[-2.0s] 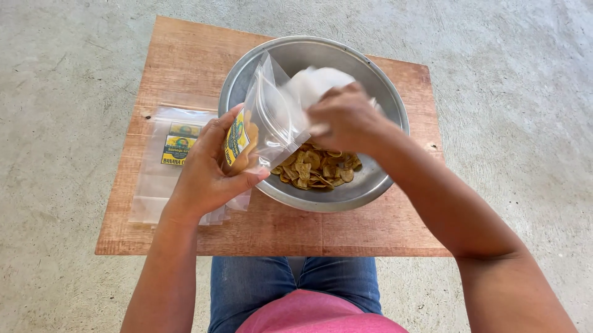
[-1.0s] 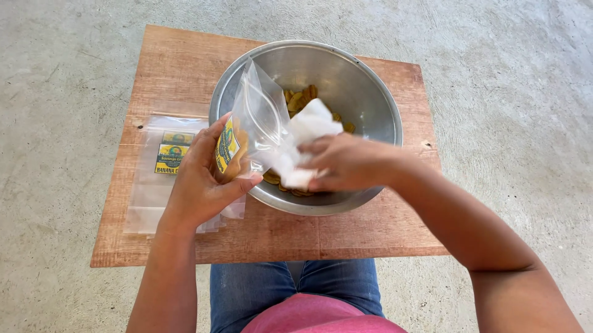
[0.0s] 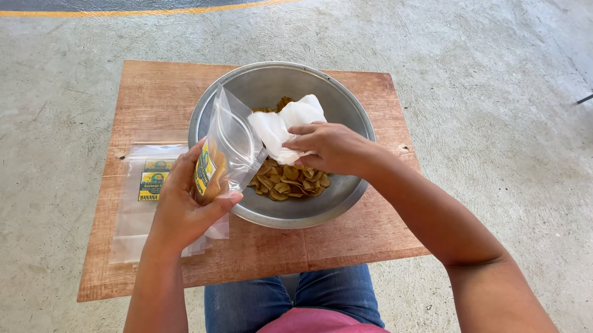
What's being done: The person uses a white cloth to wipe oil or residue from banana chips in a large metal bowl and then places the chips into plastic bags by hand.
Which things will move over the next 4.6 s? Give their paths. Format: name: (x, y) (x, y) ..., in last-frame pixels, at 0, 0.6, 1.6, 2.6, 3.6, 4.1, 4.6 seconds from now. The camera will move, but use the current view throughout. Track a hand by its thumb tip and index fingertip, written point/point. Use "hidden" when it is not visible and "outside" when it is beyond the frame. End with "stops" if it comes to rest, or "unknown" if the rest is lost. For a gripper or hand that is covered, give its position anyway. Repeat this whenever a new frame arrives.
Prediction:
clear zip bag with yellow label: (225, 155) (228, 153) (231, 148) stops
white cloth: (285, 128) (292, 149) (285, 144) (292, 136) (292, 137) (289, 142) (288, 145)
right hand: (301, 164)/(282, 147) (294, 184)/(277, 171) (274, 171)/(271, 165) (295, 160)/(281, 148) (303, 158)/(293, 149) (273, 173)/(266, 151) (272, 175)/(272, 170)

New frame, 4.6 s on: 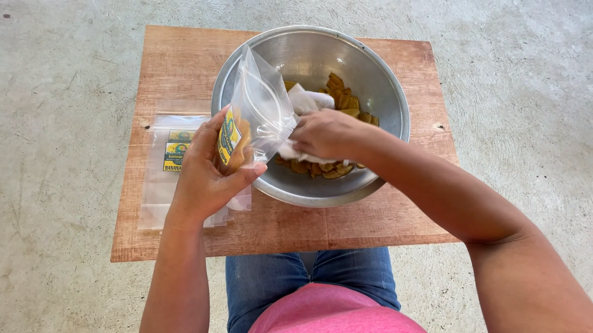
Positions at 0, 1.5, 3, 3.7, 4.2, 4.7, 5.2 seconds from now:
clear zip bag with yellow label: (252, 117) (257, 123) (314, 93) (314, 84) (310, 89) (284, 82) (253, 76)
white cloth: (310, 116) (375, 78) (375, 78) (375, 78) (375, 78) (375, 78) (331, 85)
small banana chip: hidden hidden (372, 71) (327, 73) (313, 72) hidden hidden
left hand: (263, 167)/(230, 108) (264, 171)/(231, 106) (301, 136)/(280, 49) (326, 133)/(290, 44) (325, 136)/(286, 44) (312, 119)/(253, 42) (294, 117)/(235, 48)
right hand: (291, 151)/(292, 146) (370, 127)/(373, 129) (390, 64)/(389, 68) (342, 68)/(344, 56) (326, 70)/(320, 51) (387, 1)/outside (341, 122)/(338, 80)

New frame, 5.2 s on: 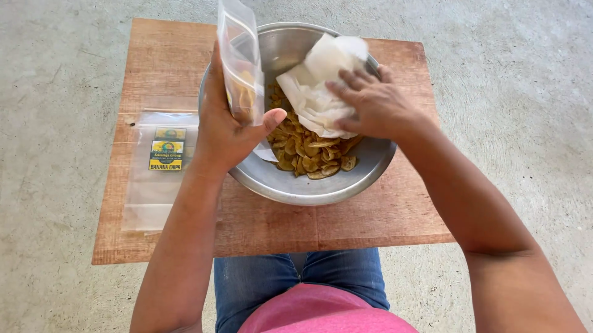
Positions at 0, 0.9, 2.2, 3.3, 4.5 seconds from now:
clear zip bag with yellow label: (242, 74) (237, 75) (234, 77) (255, 85) (276, 93)
white cloth: (322, 85) (312, 130) (317, 108) (327, 79) (320, 33)
left hand: (285, 117)/(224, 45) (281, 117)/(213, 50) (278, 116)/(216, 52) (286, 125)/(228, 48) (292, 135)/(249, 49)
right hand: (332, 123)/(329, 81) (301, 174)/(286, 137) (317, 114)/(307, 99) (318, 98)/(309, 53) (355, 112)/(355, 106)

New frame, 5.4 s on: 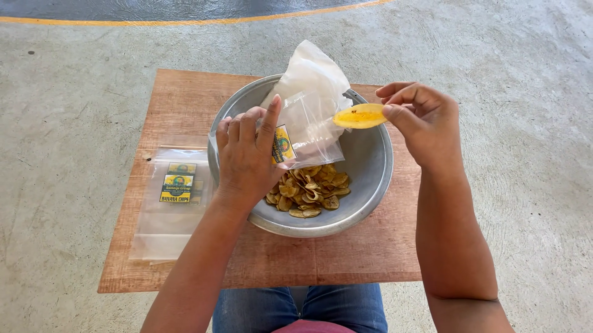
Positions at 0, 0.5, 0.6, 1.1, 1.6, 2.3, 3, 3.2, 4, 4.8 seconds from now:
clear zip bag with yellow label: (292, 137) (294, 136) (294, 135) (296, 135) (291, 140) (274, 153) (272, 159) (270, 160) (290, 141) (294, 116)
long banana chip: (360, 116) (308, 121) (306, 121) (302, 120) (298, 123) (312, 136) (303, 140) (306, 143) (309, 125) (324, 84)
left hand: (293, 164)/(275, 100) (302, 170)/(284, 99) (302, 167)/(282, 100) (314, 173)/(274, 95) (314, 183)/(277, 93) (248, 155)/(311, 132) (245, 145)/(314, 143) (249, 149)/(315, 145) (260, 145)/(274, 122) (295, 158)/(265, 85)
right hand: (386, 108)/(385, 107) (328, 118)/(327, 115) (323, 116)/(323, 113) (317, 109)/(318, 107) (307, 97)/(307, 93) (330, 105)/(319, 99) (321, 109)/(313, 105) (332, 113)/(321, 109) (334, 99)/(326, 96) (355, 72)/(351, 74)

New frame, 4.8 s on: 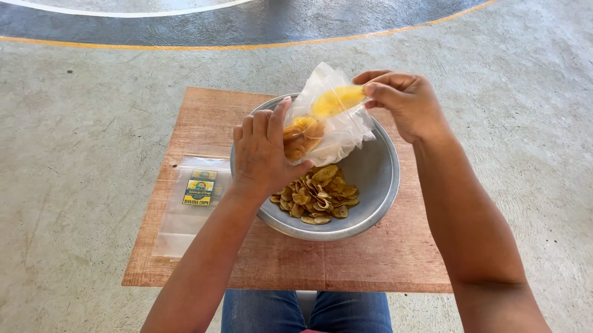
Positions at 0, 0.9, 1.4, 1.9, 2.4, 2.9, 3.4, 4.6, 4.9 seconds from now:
clear zip bag with yellow label: (310, 128) (322, 139) (316, 137) (312, 129) (314, 142) (318, 140) (318, 143) (276, 124) (262, 126)
long banana chip: (338, 100) (328, 124) (333, 128) (342, 104) (315, 133) (313, 133) (316, 132) hidden hidden
left hand: (310, 167)/(286, 99) (314, 166)/(295, 112) (258, 117)/(259, 122) (247, 115)/(250, 119) (259, 120)/(261, 124) (258, 121)/(260, 126) (253, 123)/(256, 127) (290, 153)/(275, 112) (277, 150)/(267, 110)
right hand: (367, 90)/(364, 92) (355, 105)/(350, 105) (359, 113)/(354, 112) (373, 100)/(369, 99) (344, 123)/(340, 118) (342, 126)/(336, 117) (344, 128)/(337, 121) (353, 119)/(346, 108) (334, 167)/(328, 155)

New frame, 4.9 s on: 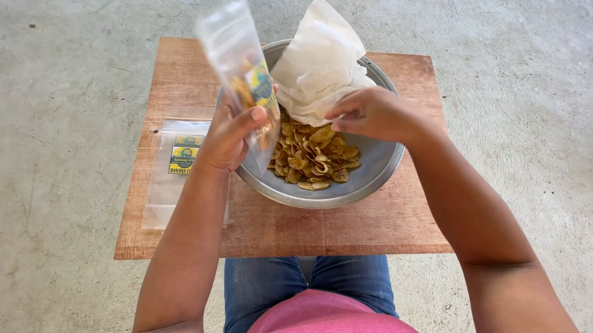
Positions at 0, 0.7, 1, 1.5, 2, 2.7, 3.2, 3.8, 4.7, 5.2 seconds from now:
clear zip bag with yellow label: (246, 83) (262, 89) (279, 102) (289, 109) (297, 111) (300, 112) (306, 118) (311, 121) (309, 115) (317, 102)
curved banana chip: hidden hidden hidden (342, 110) (366, 104) (346, 119) (333, 139) (340, 142) (325, 135) (334, 113)
left hand: (264, 111)/(252, 64) (287, 125)/(241, 64) (294, 139)/(254, 66) (295, 142)/(263, 68) (294, 139)/(270, 69) (299, 132)/(288, 68) (303, 146)/(301, 79) (305, 147)/(307, 80) (313, 139)/(313, 73) (269, 101)/(260, 83)
right hand: (332, 130)/(325, 116) (330, 136)/(325, 128) (335, 130)/(335, 128) (348, 113)/(347, 109) (390, 97)/(382, 105) (360, 118)/(355, 118) (353, 130)/(343, 127) (355, 133)/(346, 130) (335, 138)/(332, 128) (355, 102)/(353, 98)

